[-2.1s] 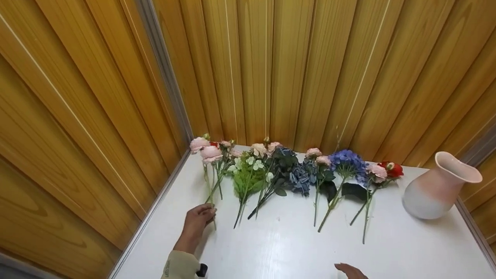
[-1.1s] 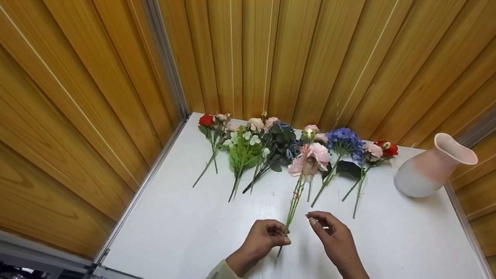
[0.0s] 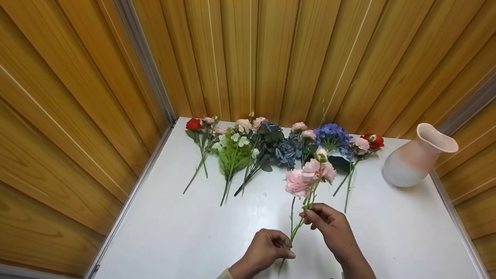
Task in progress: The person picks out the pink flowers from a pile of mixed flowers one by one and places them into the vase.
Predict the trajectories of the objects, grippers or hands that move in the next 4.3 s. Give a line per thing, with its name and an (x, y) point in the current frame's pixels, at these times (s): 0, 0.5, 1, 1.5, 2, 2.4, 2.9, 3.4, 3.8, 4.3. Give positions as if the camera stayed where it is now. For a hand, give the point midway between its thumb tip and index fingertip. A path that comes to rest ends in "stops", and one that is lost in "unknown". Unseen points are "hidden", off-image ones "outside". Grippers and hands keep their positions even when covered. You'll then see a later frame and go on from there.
pink rose stem with bud: (307, 190) (369, 157) outside (479, 104) (438, 133) stops
leafy pink rose stem with bud: (208, 146) (208, 146) (208, 146) (208, 146) (208, 146) (208, 146) (208, 146) (209, 145) (209, 147) (215, 136)
left hand: (298, 255) (296, 248) (292, 244) (287, 241) (283, 237) (237, 196) (196, 176) (198, 181) (198, 185) (203, 177)
right hand: (309, 211) (360, 176) (475, 104) (463, 118) (426, 161) (344, 206) (295, 240) (289, 255) (292, 261) (293, 262)

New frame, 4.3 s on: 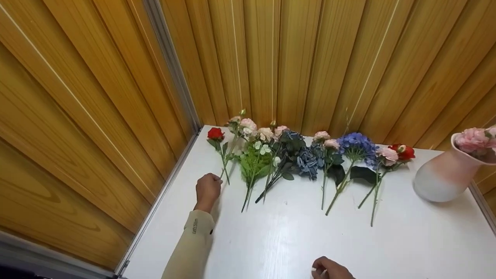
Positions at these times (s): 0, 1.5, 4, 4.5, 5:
leafy pink rose stem with bud: (238, 143) (348, 168) (460, 124) stops
left hand: (225, 183) (302, 234) (275, 209) (256, 188) (259, 194)
right hand: (314, 274) (336, 191) (402, 226) (356, 251) (355, 257)

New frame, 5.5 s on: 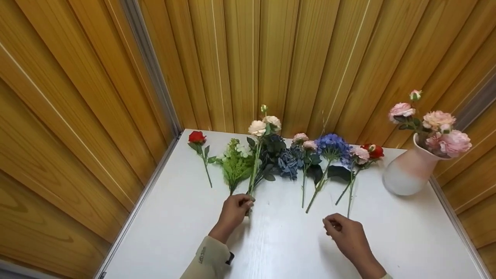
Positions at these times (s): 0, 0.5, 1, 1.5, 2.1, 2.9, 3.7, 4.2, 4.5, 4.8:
peach rose stem with bud: (262, 142) (295, 145) (320, 160) (375, 135) (466, 93) (415, 121) (411, 113) stops
blush pink rose stem with bud: (260, 147) (260, 147) (260, 147) (260, 147) (260, 147) (260, 147) (260, 148) (255, 143) (277, 149) (307, 158)
left hand: (259, 205) (281, 227) (290, 241) (297, 240) (292, 240) (281, 235) (253, 199) (257, 196) (274, 210) (293, 227)
right hand: (327, 225) (307, 194) (309, 181) unknown

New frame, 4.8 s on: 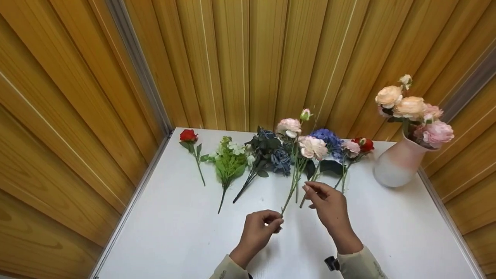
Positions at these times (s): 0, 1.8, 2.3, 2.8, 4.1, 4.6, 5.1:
blush pink rose stem with bud: (299, 153) (419, 115) (423, 111) (402, 118) stops
leafy pink rose stem: (298, 151) (298, 151) (298, 151) (298, 151) (303, 151) (320, 149) (343, 166)
left hand: (287, 222) (276, 225) (275, 225) (287, 219) (292, 192) (292, 216) (304, 237)
right hand: (308, 187) (422, 120) (421, 117) (391, 174) (329, 244) (320, 205) (328, 191)

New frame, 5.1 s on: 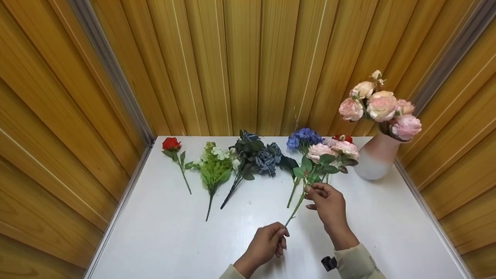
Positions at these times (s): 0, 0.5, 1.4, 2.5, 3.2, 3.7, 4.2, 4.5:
leafy pink rose stem: (325, 164) (422, 105) (398, 110) (407, 115) (409, 135) stops
pink rose stem with bud: (331, 157) (331, 157) (331, 157) (331, 157) (331, 157) (329, 159) (330, 171) (341, 167)
left hand: (293, 236) (289, 232) (279, 233) (281, 236) (325, 208) (322, 207) (305, 224) (306, 239)
right hand: (312, 189) (399, 122) (398, 117) (399, 121) (345, 204) (345, 238) (335, 228) (331, 203)

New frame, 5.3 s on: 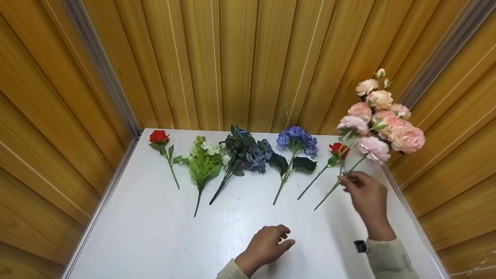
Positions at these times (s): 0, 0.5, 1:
pink rose stem with bud: (359, 150) (394, 102) (383, 100)
left hand: (298, 242) (284, 245) (280, 245)
right hand: (345, 178) (397, 119) (390, 115)

